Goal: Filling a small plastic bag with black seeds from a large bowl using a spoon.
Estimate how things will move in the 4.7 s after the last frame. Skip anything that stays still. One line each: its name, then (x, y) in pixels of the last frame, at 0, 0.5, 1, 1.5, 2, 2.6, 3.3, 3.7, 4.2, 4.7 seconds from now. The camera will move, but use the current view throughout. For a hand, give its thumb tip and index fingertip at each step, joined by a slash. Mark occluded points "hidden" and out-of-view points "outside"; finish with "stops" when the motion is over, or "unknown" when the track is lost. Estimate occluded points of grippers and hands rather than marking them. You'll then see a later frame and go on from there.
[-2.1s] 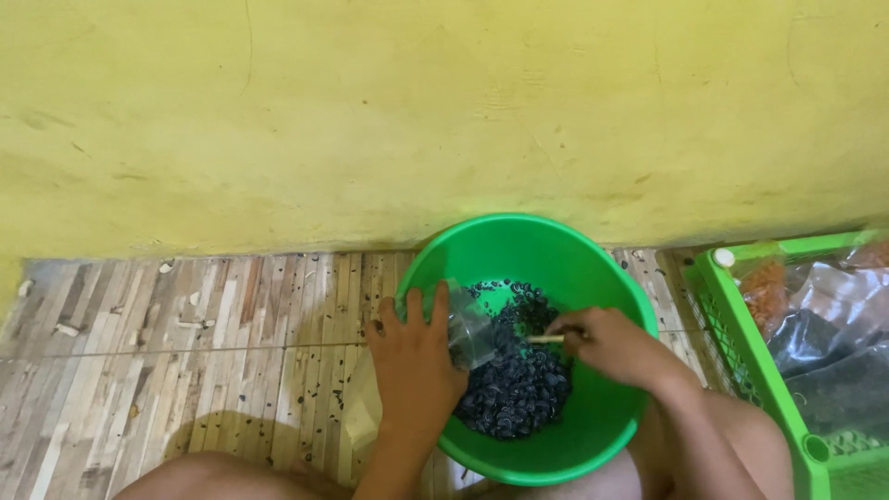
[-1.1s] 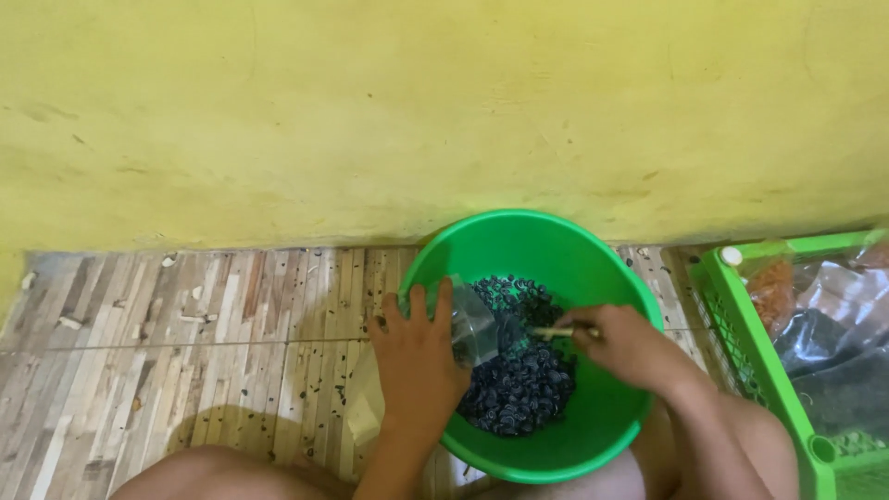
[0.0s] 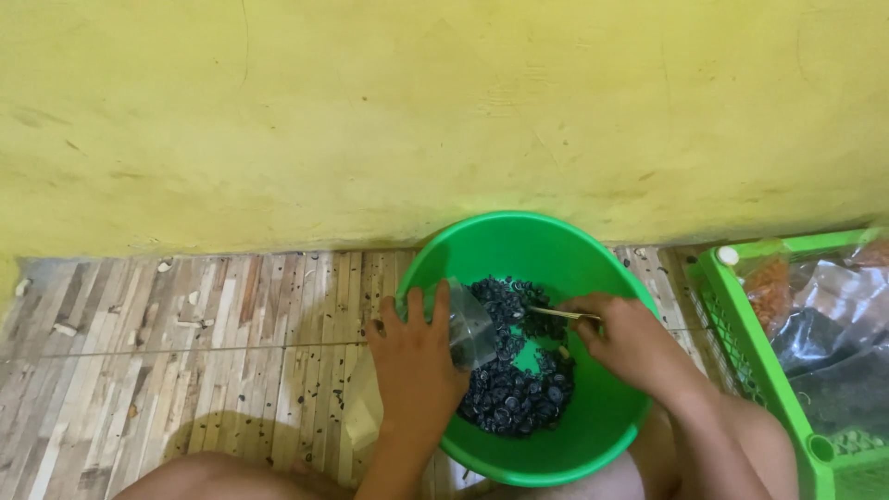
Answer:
metal spoon: (542, 311) (524, 334) (534, 320) (540, 357) (536, 323) (513, 356) (539, 293) (521, 365) (528, 308) (534, 369)
right hand: (585, 325)/(555, 311) (562, 355)/(517, 332) (572, 328)/(551, 324) (569, 366)/(536, 360) (581, 334)/(554, 320) (541, 359)/(507, 356) (616, 330)/(566, 294) (552, 368)/(521, 365) (590, 324)/(551, 308) (575, 362)/(537, 367)

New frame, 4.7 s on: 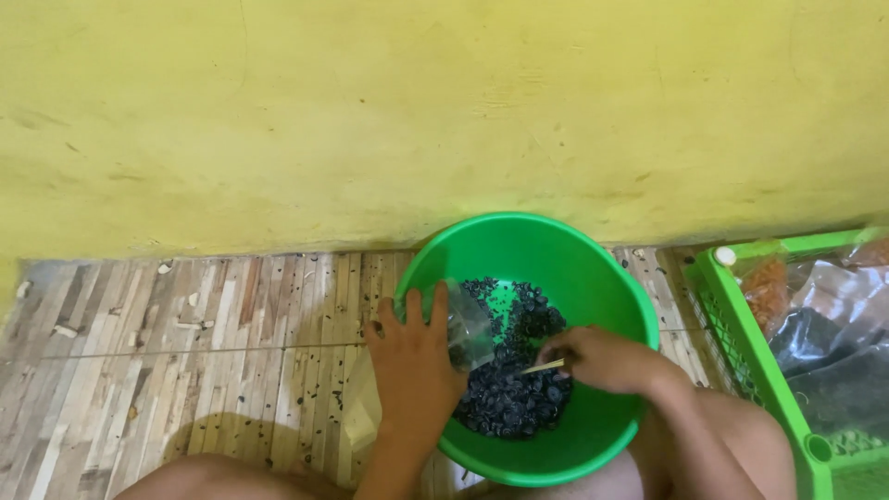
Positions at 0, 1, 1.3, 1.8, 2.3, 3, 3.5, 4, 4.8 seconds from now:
metal spoon: (533, 369) (525, 364) (532, 312) (518, 351) (545, 319) (537, 371) (547, 288) (526, 357) (530, 374)
right hand: (574, 362)/(536, 368) (564, 358)/(524, 360) (585, 327)/(548, 308) (537, 362)/(507, 351) (594, 332)/(564, 318) (568, 367)/(542, 370) (617, 338)/(575, 293) (557, 357)/(527, 357) (570, 381)/(527, 376)

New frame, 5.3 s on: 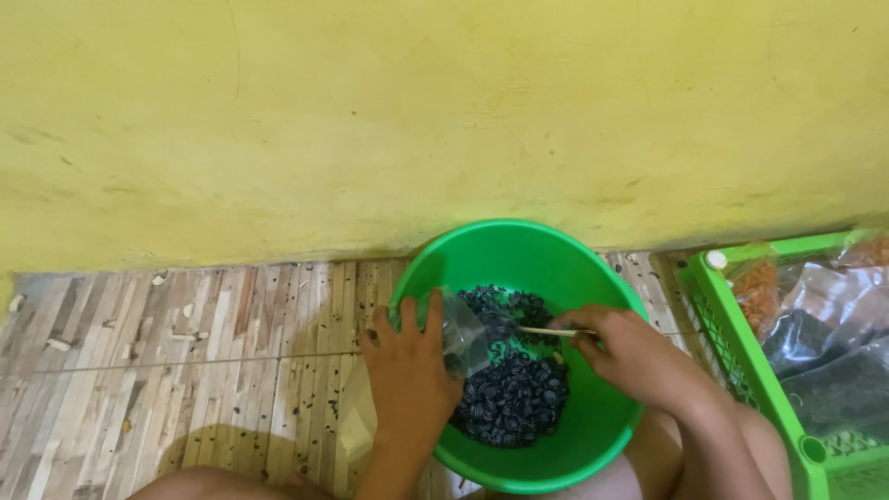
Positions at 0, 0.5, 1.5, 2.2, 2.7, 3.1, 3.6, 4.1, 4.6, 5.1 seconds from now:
metal spoon: (531, 331) (557, 362) (508, 361) (510, 350) (531, 324) (532, 353) (527, 330) (509, 348) (527, 326) (525, 371)
right hand: (575, 343)/(548, 328) (602, 397)/(560, 387) (536, 366)/(508, 363) (527, 361)/(493, 350) (581, 338)/(545, 322) (574, 370)/(524, 352) (580, 343)/(546, 326) (536, 361)/(496, 350) (583, 340)/(547, 324) (548, 375)/(518, 376)

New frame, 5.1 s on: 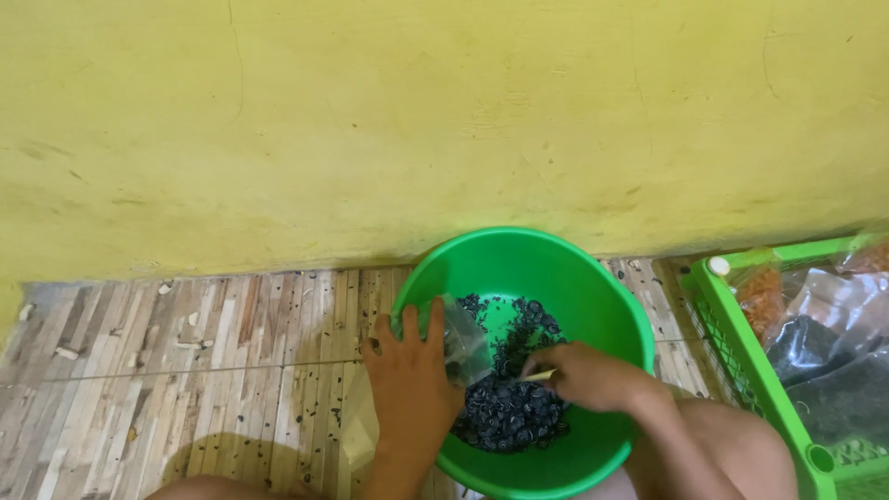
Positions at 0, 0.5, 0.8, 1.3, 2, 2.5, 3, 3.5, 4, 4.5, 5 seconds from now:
metal spoon: (528, 378) (536, 325) (522, 340) (535, 338) (532, 369) (555, 340) (537, 337) (535, 341) (528, 337) (526, 375) (534, 322)
right hand: (551, 382)/(521, 383) (598, 344)/(559, 325) (554, 357)/(509, 343) (593, 349)/(547, 335) (571, 369)/(537, 368) (619, 356)/(572, 343) (589, 344)/(557, 336) (592, 365)/(534, 341) (587, 343)/(549, 333) (564, 380)/(518, 380) (566, 332)/(543, 321)

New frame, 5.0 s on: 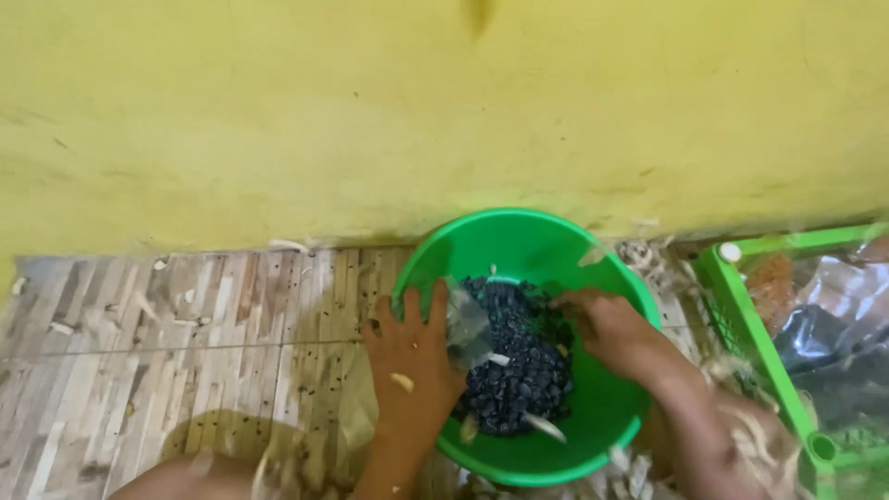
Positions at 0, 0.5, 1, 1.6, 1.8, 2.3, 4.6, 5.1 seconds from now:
metal spoon: (539, 307) (524, 313) (521, 314) (595, 326) (591, 329) (584, 336) (352, 374) (497, 394)
small clear plastic bag: (467, 329) (468, 329) (469, 328) (535, 315) (790, 400) (525, 335) (280, 426) (421, 352)
left hand: (464, 362)/(440, 284) (465, 369)/(440, 285) (466, 368)/(441, 285) (467, 369)/(442, 285) (478, 361)/(457, 279) (498, 368)/(496, 290) (326, 445)/(252, 381) (426, 391)/(387, 311)
right hand: (572, 318)/(549, 306) (570, 333)/(538, 316) (564, 337)/(532, 327) (608, 341)/(593, 337) (654, 379)/(642, 374) (587, 350)/(594, 342) (398, 364)/(368, 360) (532, 397)/(498, 386)

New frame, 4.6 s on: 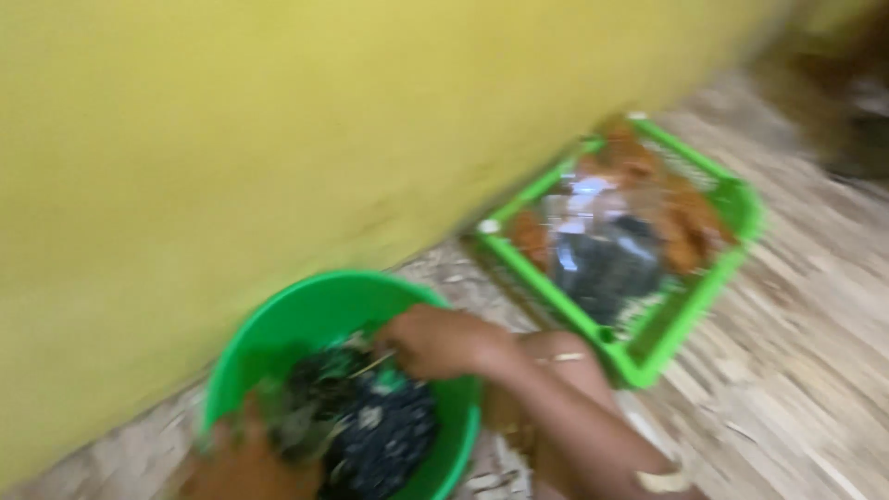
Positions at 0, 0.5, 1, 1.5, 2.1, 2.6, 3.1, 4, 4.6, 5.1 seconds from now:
metal spoon: (367, 368) (501, 384) (529, 311) (520, 381) (535, 290) (514, 345) (521, 305) (523, 297) (522, 328) (531, 358)
small clear plastic bag: (296, 421) (428, 348) (454, 333) stops
left hand: (339, 438)/(268, 379) (433, 385)/(396, 310) (452, 370)/(426, 287) stops
right hand: (410, 356)/(380, 355) (532, 385)/(501, 378) (570, 318)/(548, 318) (547, 379)/(516, 377) (595, 321)/(553, 296) (547, 343)/(524, 345) (581, 341)/(531, 315) (580, 328)/(533, 301) (562, 335)/(542, 331) (575, 370)/(529, 355)

